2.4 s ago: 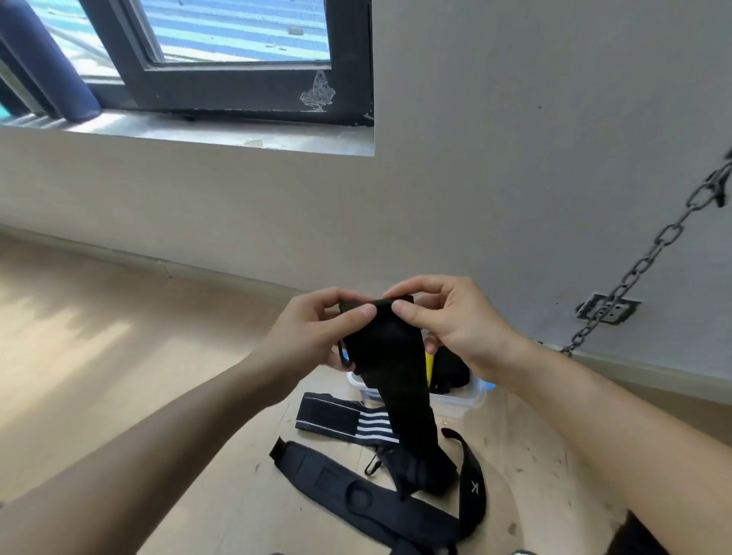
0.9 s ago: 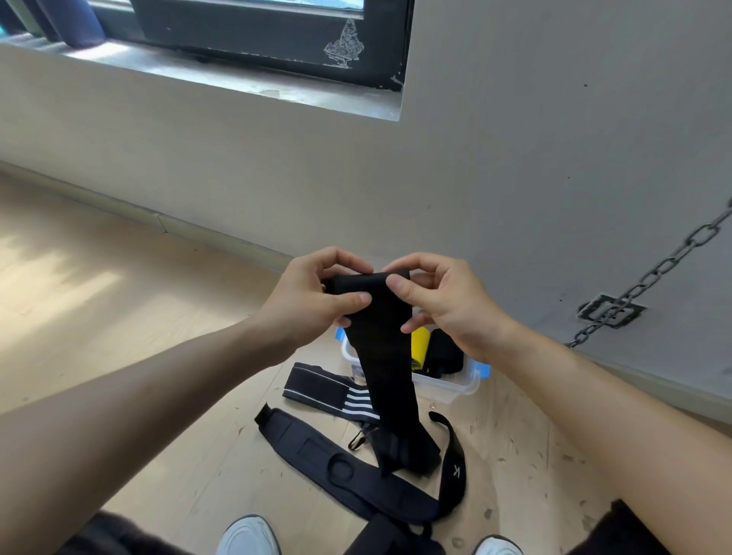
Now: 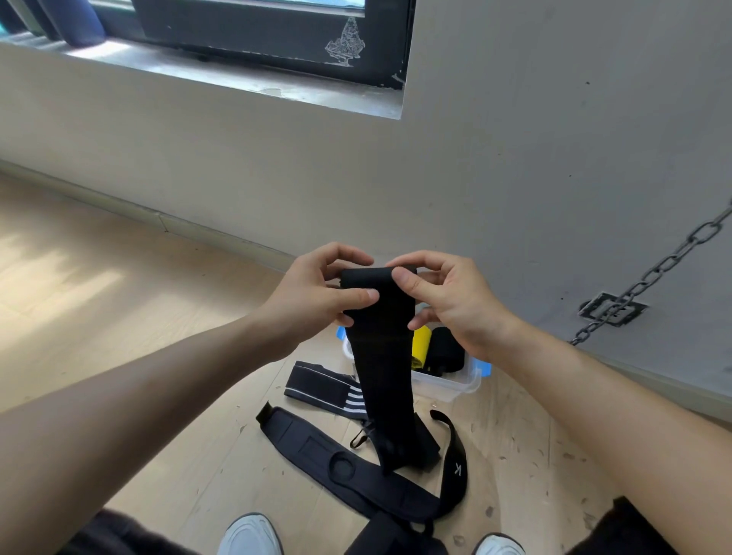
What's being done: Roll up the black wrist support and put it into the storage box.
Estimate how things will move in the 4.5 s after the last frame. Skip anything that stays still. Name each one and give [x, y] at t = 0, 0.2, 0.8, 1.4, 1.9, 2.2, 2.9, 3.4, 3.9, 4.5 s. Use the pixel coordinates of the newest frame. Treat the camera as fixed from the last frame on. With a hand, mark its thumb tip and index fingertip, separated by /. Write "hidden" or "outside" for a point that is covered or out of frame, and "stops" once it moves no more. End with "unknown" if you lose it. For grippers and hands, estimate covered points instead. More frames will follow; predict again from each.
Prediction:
black wrap with LARA STAR label: [382, 349] [386, 348] [382, 349] [380, 347] [389, 343] [377, 345] [385, 342] [384, 338] [383, 333] [386, 329]
left hand: [375, 292]/[372, 269] [375, 279]/[378, 283] [373, 296]/[374, 270] [369, 292]/[373, 274] [378, 276]/[376, 275] [372, 285]/[374, 271] [374, 273]/[377, 282] [375, 293]/[373, 263] [372, 266]/[371, 273] [381, 282]/[374, 254]
right hand: [396, 273]/[388, 272] [396, 282]/[389, 269] [395, 275]/[387, 272] [392, 282]/[387, 258] [401, 272]/[394, 258] [395, 292]/[388, 256] [397, 281]/[391, 257] [405, 253]/[376, 272] [402, 270]/[389, 262] [398, 271]/[393, 262]

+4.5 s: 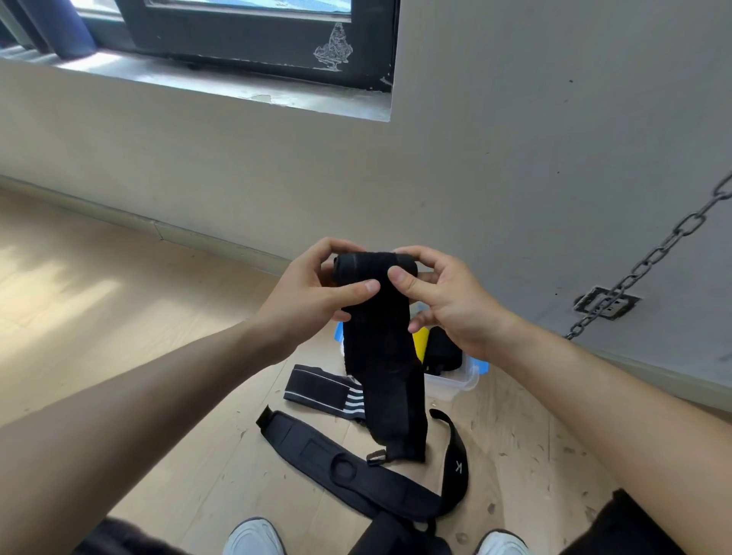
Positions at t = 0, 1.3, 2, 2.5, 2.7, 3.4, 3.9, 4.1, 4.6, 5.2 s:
black wrap with LARA STAR label: [380, 330] [376, 321] [379, 316] [376, 304] [376, 307] [370, 308] [375, 315] [376, 318] [374, 305] [376, 287]
left hand: [374, 283]/[366, 255] [373, 263]/[386, 272] [379, 295]/[374, 261] [367, 277]/[369, 267] [371, 277]/[369, 264] [372, 260]/[383, 268] [373, 297]/[370, 261] [372, 309]/[374, 260] [373, 266]/[382, 265] [374, 277]/[369, 249]
right hand: [390, 271]/[385, 262] [387, 281]/[383, 255] [389, 275]/[385, 261] [390, 280]/[388, 248] [393, 259]/[376, 266] [387, 294]/[379, 257] [386, 274]/[372, 269] [381, 294]/[376, 271] [386, 298]/[384, 256] [393, 258]/[375, 264]

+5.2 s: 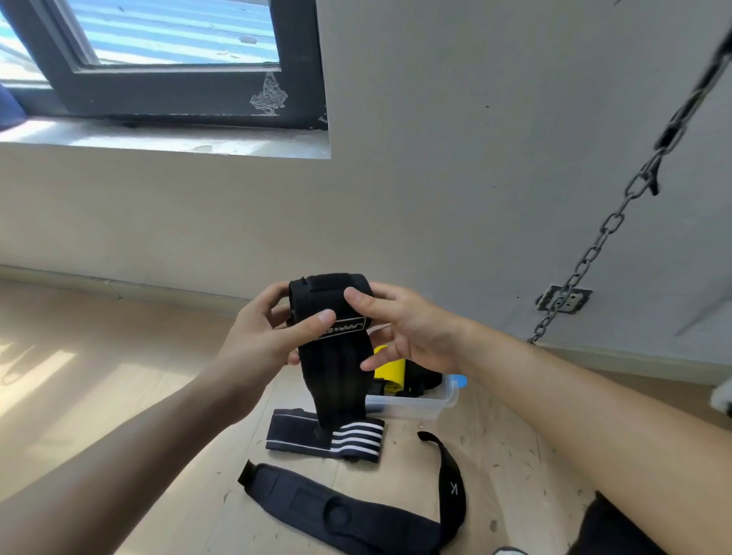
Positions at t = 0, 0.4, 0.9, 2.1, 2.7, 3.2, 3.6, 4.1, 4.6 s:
left hand: [327, 317]/[321, 289] [324, 302]/[339, 298] [333, 322]/[331, 298] [324, 317]/[321, 298] [326, 300]/[345, 312] [325, 334]/[328, 296] [328, 309]/[339, 319] [327, 336]/[326, 298] [325, 301]/[333, 304]
right hand: [345, 295]/[330, 301] [346, 304]/[340, 284] [344, 310]/[335, 289] [349, 290]/[334, 307] [349, 304]/[345, 288] [349, 288]/[335, 305] [349, 306]/[344, 286] [351, 295]/[336, 306] [347, 317]/[342, 292]

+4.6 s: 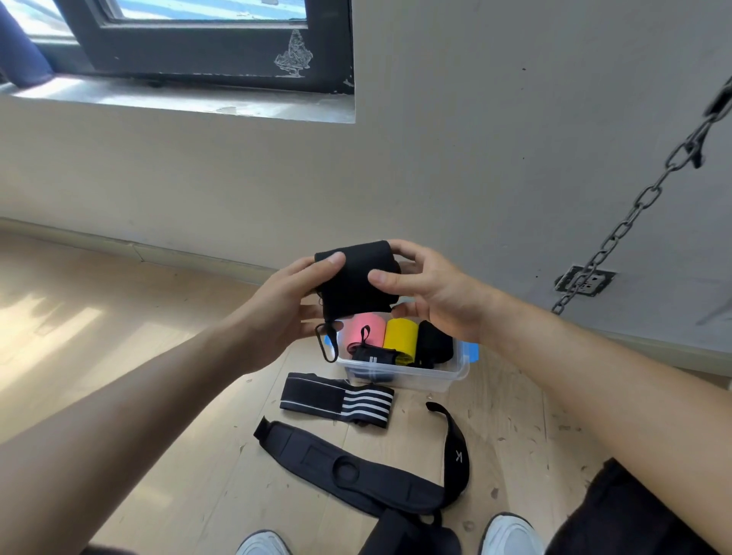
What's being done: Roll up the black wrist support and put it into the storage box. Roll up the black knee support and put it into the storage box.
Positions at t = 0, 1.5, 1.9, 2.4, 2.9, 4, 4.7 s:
black wrap with LARA STAR label: [357, 277] [402, 317] [432, 355] [432, 362] stops
black XUEYING support strap: [404, 537] [404, 537] [404, 537] [404, 537] [404, 537] [404, 537] [397, 493]
black padded wrist strap with thumb hole: [340, 469] [340, 469] [340, 469] [340, 469] [340, 469] [354, 475] [330, 470]
black wrist strap with K logo: [456, 461] [456, 461] [456, 461] [456, 461] [456, 461] [429, 431] [445, 451]
left hand: [348, 261]/[354, 268] [403, 333]/[396, 309] [422, 369]/[430, 343] [427, 361]/[428, 349] [417, 358]/[419, 361] [358, 473]/[360, 440] [377, 475]/[377, 462]
right hand: [368, 279]/[363, 256] [444, 370]/[458, 328] [443, 370]/[461, 323] [445, 370]/[461, 324] [446, 367]/[459, 327] [458, 420]/[465, 415] [411, 470]/[399, 468]

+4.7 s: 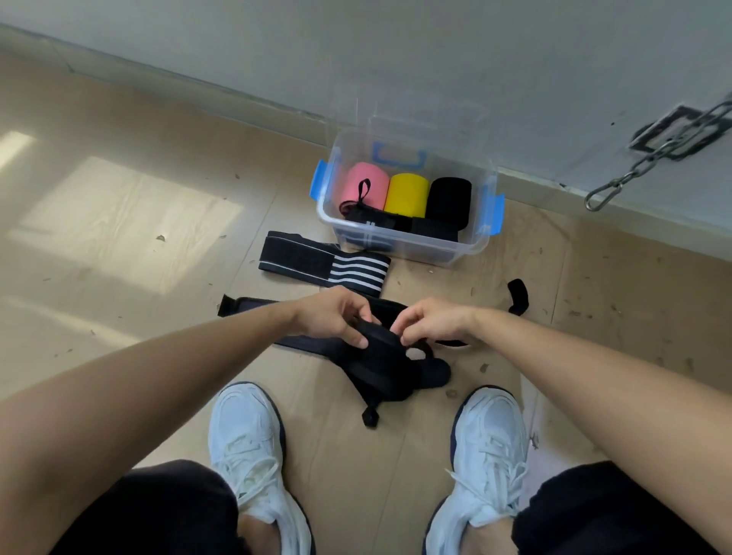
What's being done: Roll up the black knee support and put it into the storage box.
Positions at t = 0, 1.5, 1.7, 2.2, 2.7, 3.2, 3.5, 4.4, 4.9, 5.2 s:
black wrap with white stripes: [324, 263] [320, 273] [305, 257] [316, 118] [301, 205] [307, 154] [311, 146] [304, 111] [288, 105] [295, 140]
black XUEYING support strap: [383, 364] [365, 345] [343, 323] [347, 295] [377, 229] [392, 223] [374, 200] [354, 200] [335, 219] [350, 234]
left hand: [363, 345]/[364, 333] [303, 270]/[298, 266] [308, 244]/[302, 245] [283, 81]/[311, 61] [303, 92]/[334, 131] [279, 100]/[288, 79] [313, 117]/[330, 100] [330, 122]/[330, 105] [328, 99]/[315, 104] [337, 105]/[346, 127]
right hand: [401, 342]/[388, 339] [393, 297]/[398, 288] [370, 246]/[368, 253] [364, 177]/[356, 202] [402, 121]/[376, 142] [385, 108]/[379, 119] [369, 85]/[367, 85] [388, 83]/[414, 72] [348, 113]/[364, 76] [347, 125]/[359, 103]

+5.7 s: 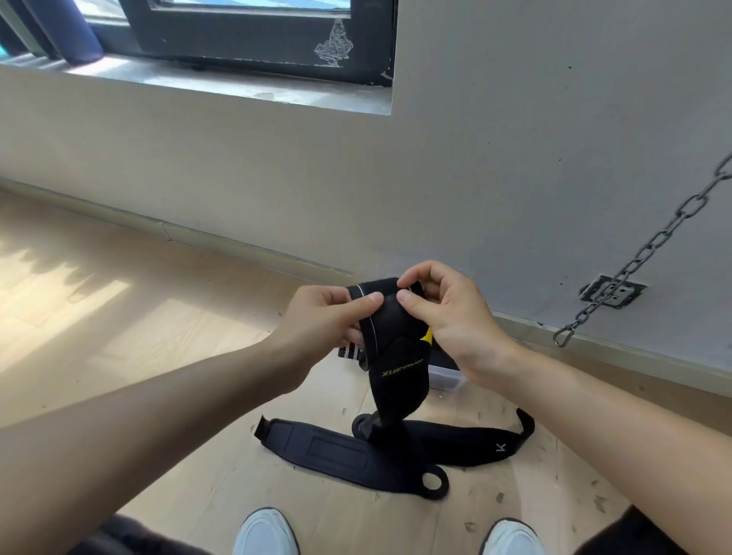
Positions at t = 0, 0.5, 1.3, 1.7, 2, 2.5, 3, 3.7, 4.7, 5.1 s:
black wrap with white stripes: [371, 318] [389, 359] [364, 347] [370, 328] [364, 326] [380, 323] [375, 341] [381, 345] [376, 296] [390, 292]
black XUEYING support strap: [399, 366] [415, 412] [424, 402] [394, 409] [395, 426] [386, 420] [390, 422] [396, 428] [394, 427] [389, 413]
left hand: [376, 296]/[373, 318] [364, 344]/[387, 330] [377, 314]/[381, 319] [342, 313]/[338, 319] [358, 292]/[361, 297] [366, 300]/[368, 244] [370, 289]/[375, 274] [373, 283]/[372, 282] [362, 192]/[368, 190] [376, 215]/[383, 217]
right hand: [399, 293]/[399, 287] [393, 334]/[389, 307] [387, 326]/[380, 306] [416, 303]/[421, 315] [374, 306]/[374, 297] [394, 273]/[382, 284] [392, 269]/[377, 279] [396, 274]/[390, 285] [389, 174]/[381, 183] [396, 210]/[388, 202]

